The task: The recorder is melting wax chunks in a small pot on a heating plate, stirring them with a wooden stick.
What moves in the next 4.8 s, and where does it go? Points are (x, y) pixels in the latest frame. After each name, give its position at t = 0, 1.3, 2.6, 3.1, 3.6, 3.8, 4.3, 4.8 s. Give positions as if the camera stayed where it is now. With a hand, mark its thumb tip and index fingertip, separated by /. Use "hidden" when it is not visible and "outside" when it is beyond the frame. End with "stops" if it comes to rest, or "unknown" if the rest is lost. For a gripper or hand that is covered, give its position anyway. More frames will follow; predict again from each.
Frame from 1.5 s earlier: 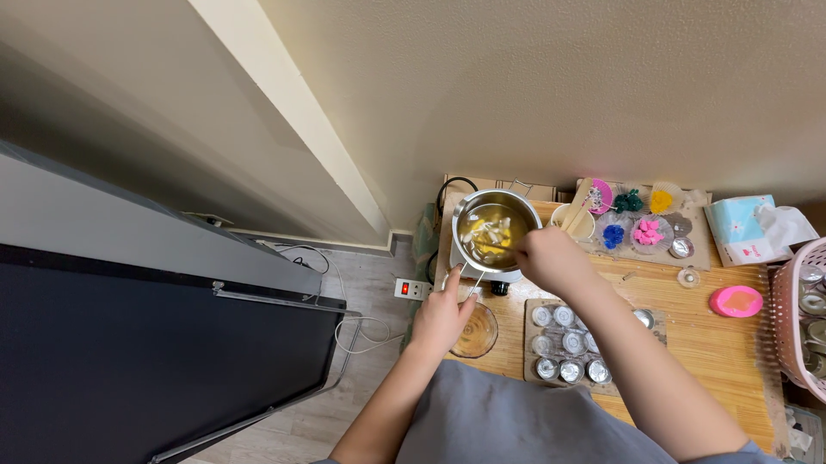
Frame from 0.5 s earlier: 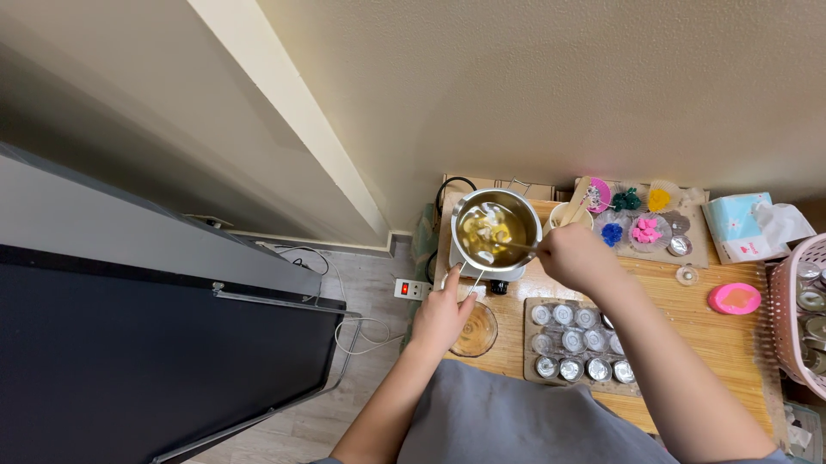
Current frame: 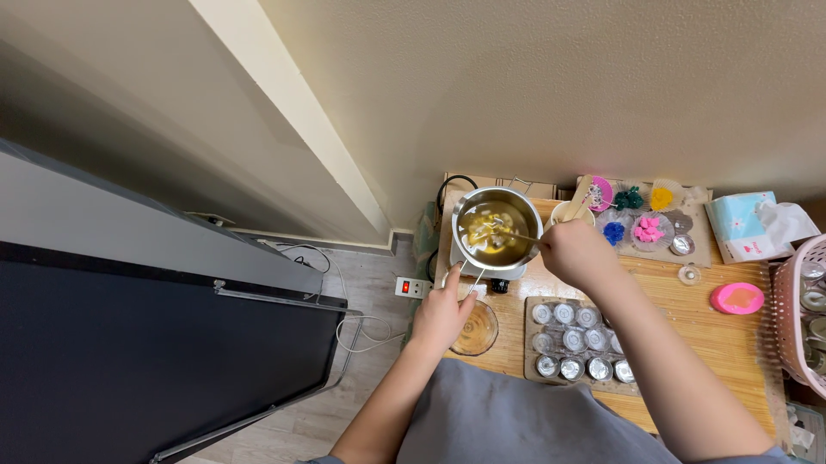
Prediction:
flat wooden stirring stick: (520, 237) (518, 249) (512, 239) (512, 262) (516, 247) (524, 247) (505, 255) (512, 261)
right hand: (542, 247)/(545, 250) (533, 251)/(533, 247) (520, 246)/(519, 240) (530, 263)/(528, 258) (527, 254)/(524, 249) (541, 254)/(544, 251) (517, 263)/(516, 258) (530, 265)/(531, 262)

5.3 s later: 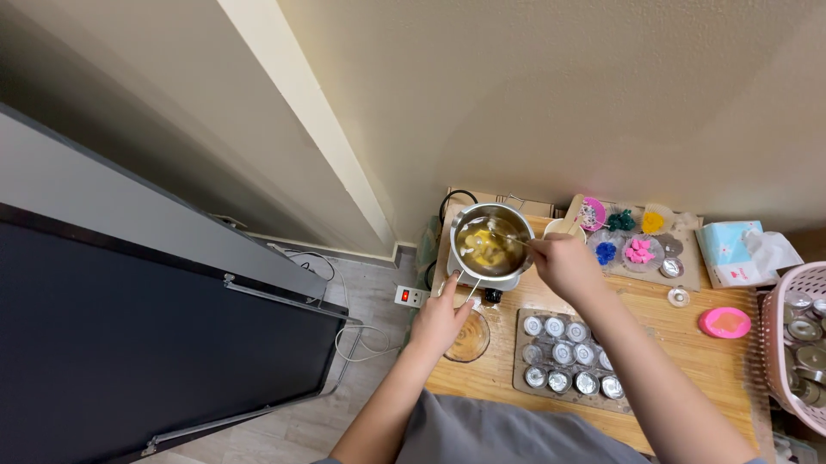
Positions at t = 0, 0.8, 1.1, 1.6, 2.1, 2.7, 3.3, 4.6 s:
flat wooden stirring stick: (516, 240) (518, 234) (515, 257) (506, 241) (501, 256) (514, 263) (517, 249) (502, 244)
right hand: (533, 254)/(533, 249) (534, 245)/(531, 239) (538, 262)/(535, 260) (522, 249)/(519, 241) (510, 265)/(508, 266) (538, 269)/(537, 268) (545, 255)/(546, 258) (522, 255)/(518, 251)

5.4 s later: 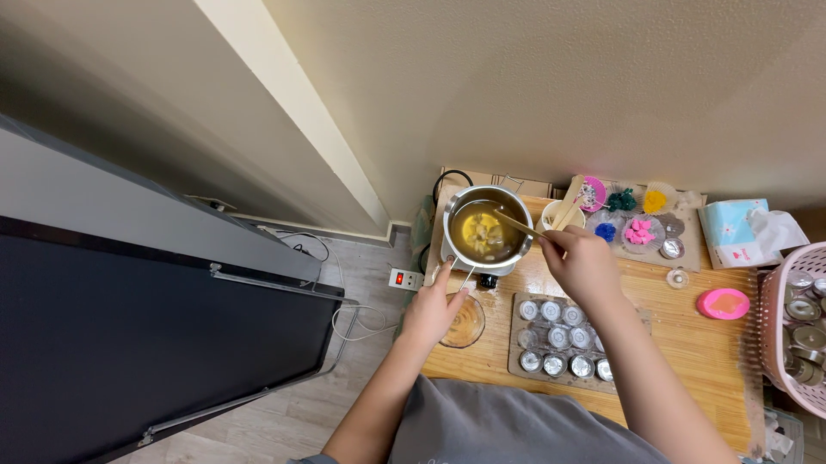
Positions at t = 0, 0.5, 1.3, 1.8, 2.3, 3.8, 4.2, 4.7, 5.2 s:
flat wooden stirring stick: (519, 226) (503, 228) (488, 244) (482, 238) (488, 257) (495, 239) (494, 236) (486, 240) (486, 252)
right hand: (543, 241)/(545, 238) (519, 241)/(521, 239) (506, 254)/(509, 254) (503, 250)/(505, 248) (506, 267)/(508, 264) (511, 250)/(513, 246) (509, 247)/(511, 241) (503, 254)/(505, 248) (503, 267)/(504, 264)

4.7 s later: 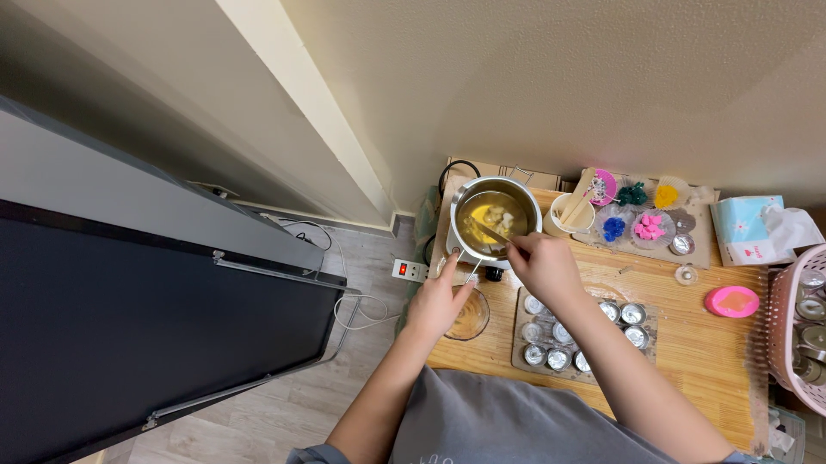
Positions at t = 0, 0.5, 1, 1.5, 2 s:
flat wooden stirring stick: (492, 233) (492, 246) stops
right hand: (509, 249)/(511, 242) (509, 262)/(509, 258) (513, 268)/(515, 272) (521, 269)/(514, 276) (526, 270)/(521, 280)

